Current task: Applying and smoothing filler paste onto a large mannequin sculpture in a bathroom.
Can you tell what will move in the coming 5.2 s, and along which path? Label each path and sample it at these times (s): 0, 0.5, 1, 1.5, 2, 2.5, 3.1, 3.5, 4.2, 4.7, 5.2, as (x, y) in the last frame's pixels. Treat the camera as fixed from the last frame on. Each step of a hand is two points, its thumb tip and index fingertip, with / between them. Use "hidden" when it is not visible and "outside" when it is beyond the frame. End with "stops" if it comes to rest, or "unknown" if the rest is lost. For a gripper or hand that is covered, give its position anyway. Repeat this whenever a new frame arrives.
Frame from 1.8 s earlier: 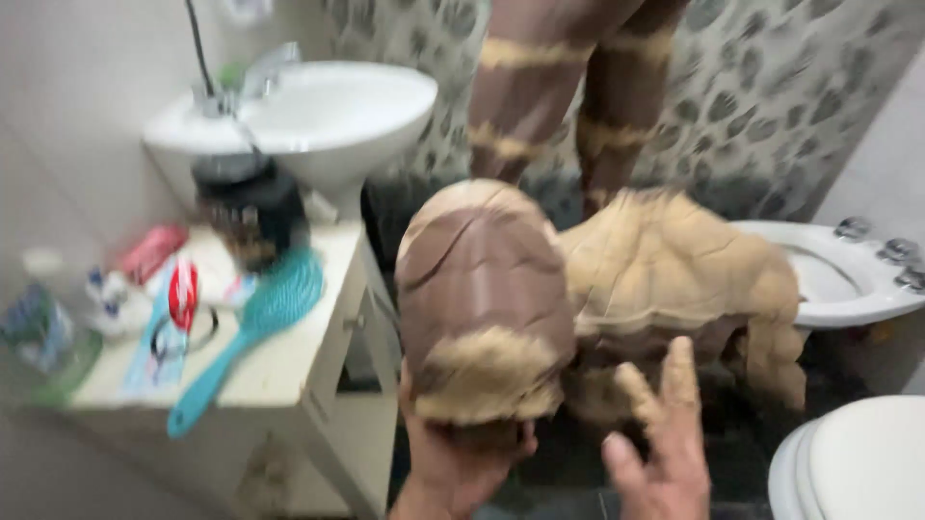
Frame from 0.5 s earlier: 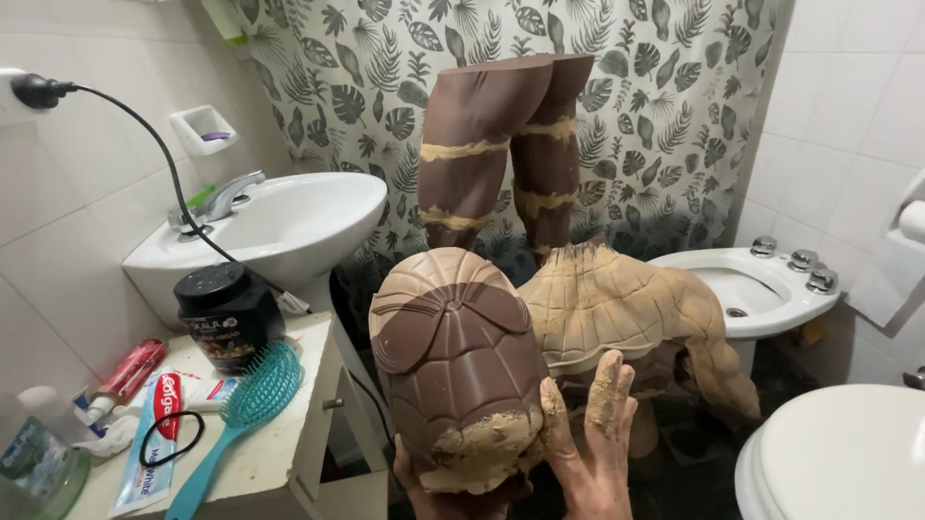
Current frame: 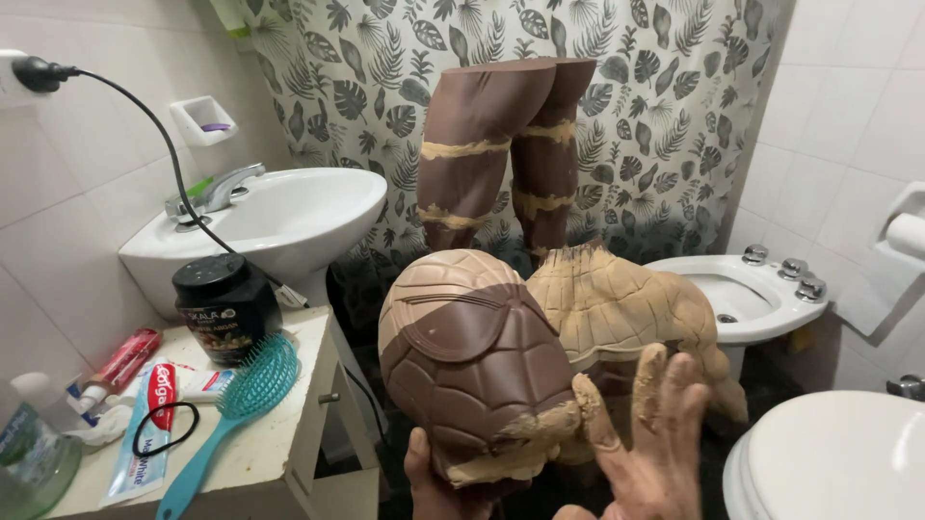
brown and tan Spider-Man sculpture head: (474, 367) (474, 373) (469, 374) (472, 376) (445, 375) (463, 377) (479, 382) (483, 381) (492, 386) (503, 389) (507, 394)
left hand: (412, 426)/(467, 393) (470, 438)/(424, 394) (462, 440)/(406, 399) (527, 456)/(389, 426) (465, 430)/(387, 420) (460, 431)/(421, 412) (450, 435)/(467, 394) (459, 434)/(442, 413) (452, 422)/(507, 418) (445, 424)/(521, 418) (454, 425)/(524, 418)
right hand: (568, 498)/(583, 383) (554, 519)/(609, 399) (606, 490)/(611, 401) (545, 502)/(618, 399) (587, 493)/(579, 409) (559, 477)/(573, 368) (646, 451)/(589, 373) (563, 512)/(553, 391) (581, 507)/(579, 366) (590, 460)/(586, 354) (536, 464)/(540, 353)

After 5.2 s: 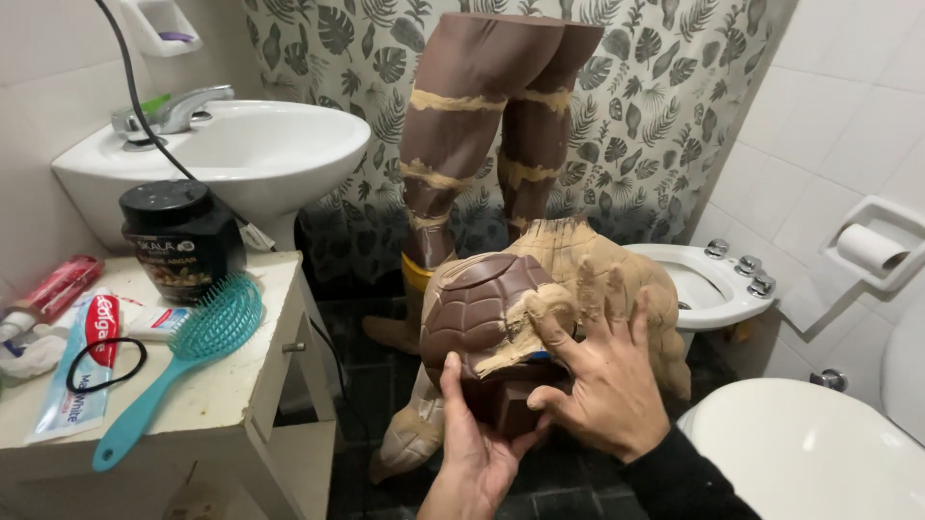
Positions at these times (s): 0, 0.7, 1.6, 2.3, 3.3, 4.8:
brown and tan Spider-Man sculpture head: (496, 335) (508, 342) (520, 333) (515, 318) (512, 315) (509, 312)
left hand: (442, 360)/(508, 360) (451, 361)/(515, 365) (455, 360)/(536, 360) (443, 358)/(524, 353) (437, 356)/(529, 347) (464, 364)/(517, 351)
right hand: (532, 394)/(542, 292) (554, 393)/(537, 326) (598, 399)/(595, 335) (561, 391)/(601, 301) (620, 404)/(633, 342) (602, 409)/(636, 314)

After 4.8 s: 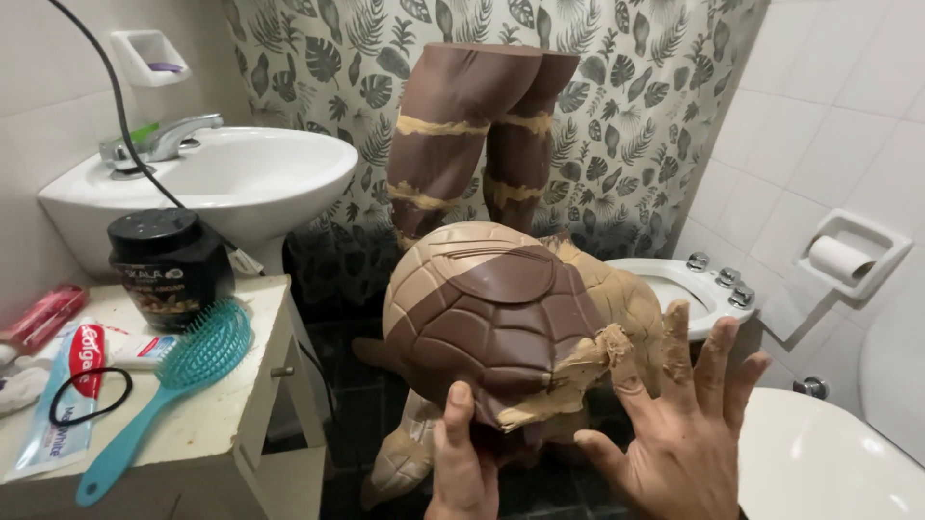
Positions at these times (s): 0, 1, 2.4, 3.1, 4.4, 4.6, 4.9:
brown and tan Spider-Man sculpture head: (494, 332) (468, 323) (472, 339) (484, 353) (505, 355) stops
left hand: (449, 387)/(503, 372) (518, 394)/(381, 364) (462, 370)/(462, 378) (451, 373)/(497, 390) (442, 378)/(499, 386) (427, 375)/(510, 385) (426, 379)/(504, 382)
right hand: (589, 432)/(621, 334) (603, 423)/(595, 364) (547, 439)/(552, 374) (584, 437)/(579, 360) (583, 433)/(581, 363) (594, 439)/(595, 372) (558, 442)/(562, 364)

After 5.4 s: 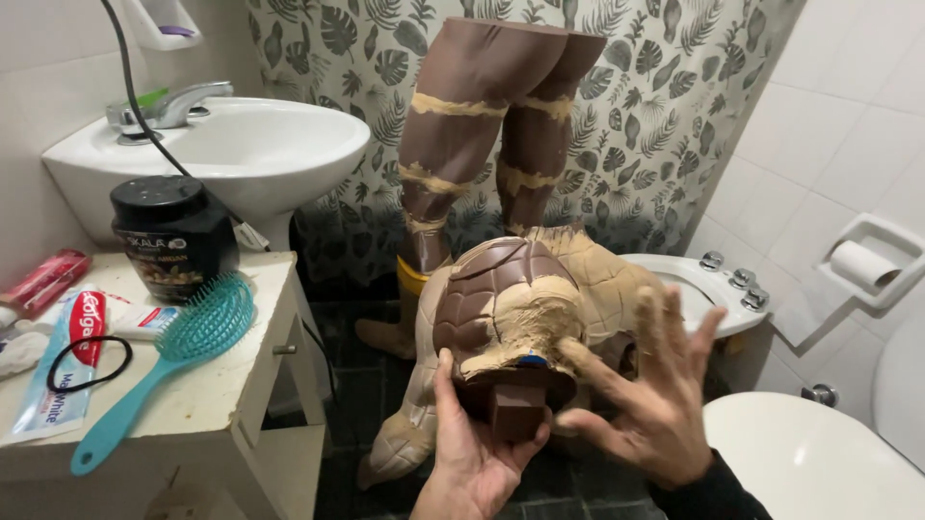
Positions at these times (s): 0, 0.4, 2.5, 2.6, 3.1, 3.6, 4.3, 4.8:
brown and tan Spider-Man sculpture head: (509, 332) (501, 335) (498, 509) (502, 505) (500, 483) (483, 475) (490, 476) (485, 483)
left hand: (435, 351)/(523, 357) (433, 355)/(520, 362) outside/(450, 518) outside/(456, 502) outside/(458, 497) outside/(442, 477) (482, 510)/(443, 493) outside/(444, 482)
right hand: (568, 412)/(573, 346) (586, 418)/(588, 367) outside/(578, 476) outside/(577, 474) (528, 507)/(551, 451) outside/(523, 457) (497, 513)/(506, 446) (516, 500)/(535, 443)

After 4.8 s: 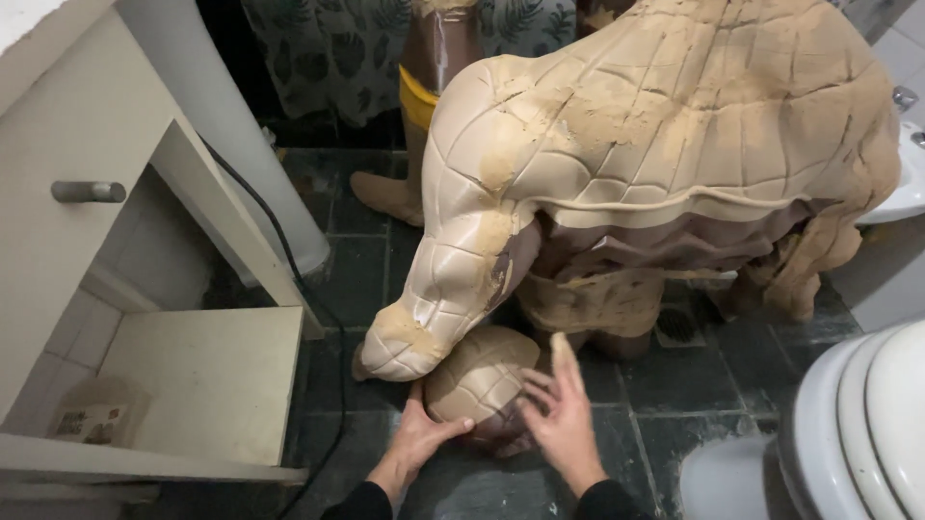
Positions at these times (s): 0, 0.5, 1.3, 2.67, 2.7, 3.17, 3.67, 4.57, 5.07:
brown and tan Spider-Man sculpture head: (486, 384) (485, 385) (496, 362) (485, 369) stops
left hand: (475, 424)/(434, 365) (443, 413)/(410, 384) (457, 357)/(428, 360) unknown
right hand: (526, 402)/(560, 336) (558, 458)/(614, 429) (554, 465)/(612, 434) (542, 428)/(613, 388) (540, 427)/(612, 388) (569, 417)/(648, 398) (539, 437)/(563, 397) (526, 441)/(519, 388) (549, 450)/(533, 389)

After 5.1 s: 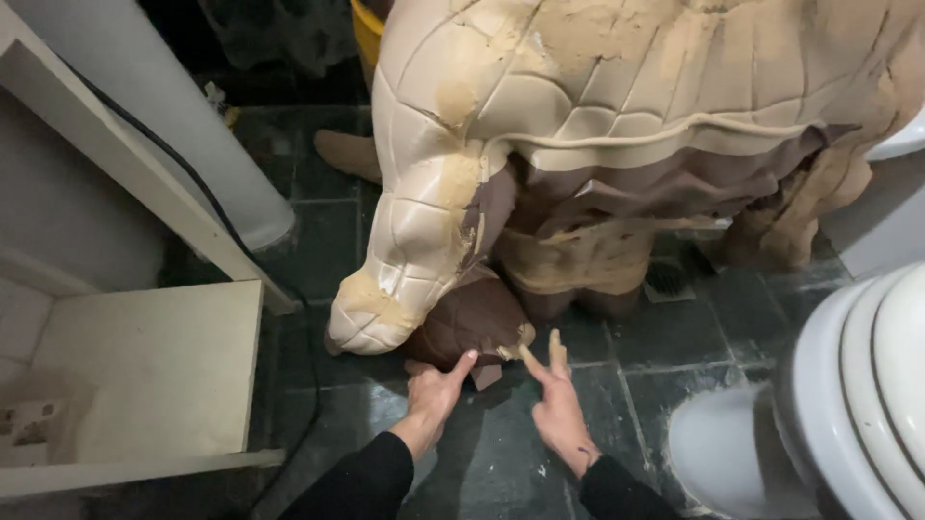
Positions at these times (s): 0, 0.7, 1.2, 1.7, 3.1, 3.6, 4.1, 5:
left hand: (476, 354)/(414, 365) (457, 390)/(420, 404) (396, 387)/(323, 292) outside (389, 273)/(342, 155) (238, 499)/(217, 428) (252, 499)/(227, 428) (249, 498)/(230, 435)
right hand: (541, 403)/(522, 344) (556, 446)/(572, 386) (519, 348)/(561, 282) (534, 367)/(576, 305) (546, 307)/(545, 250) (567, 263)/(526, 227) (559, 265)/(537, 242) (573, 262)/(536, 231)

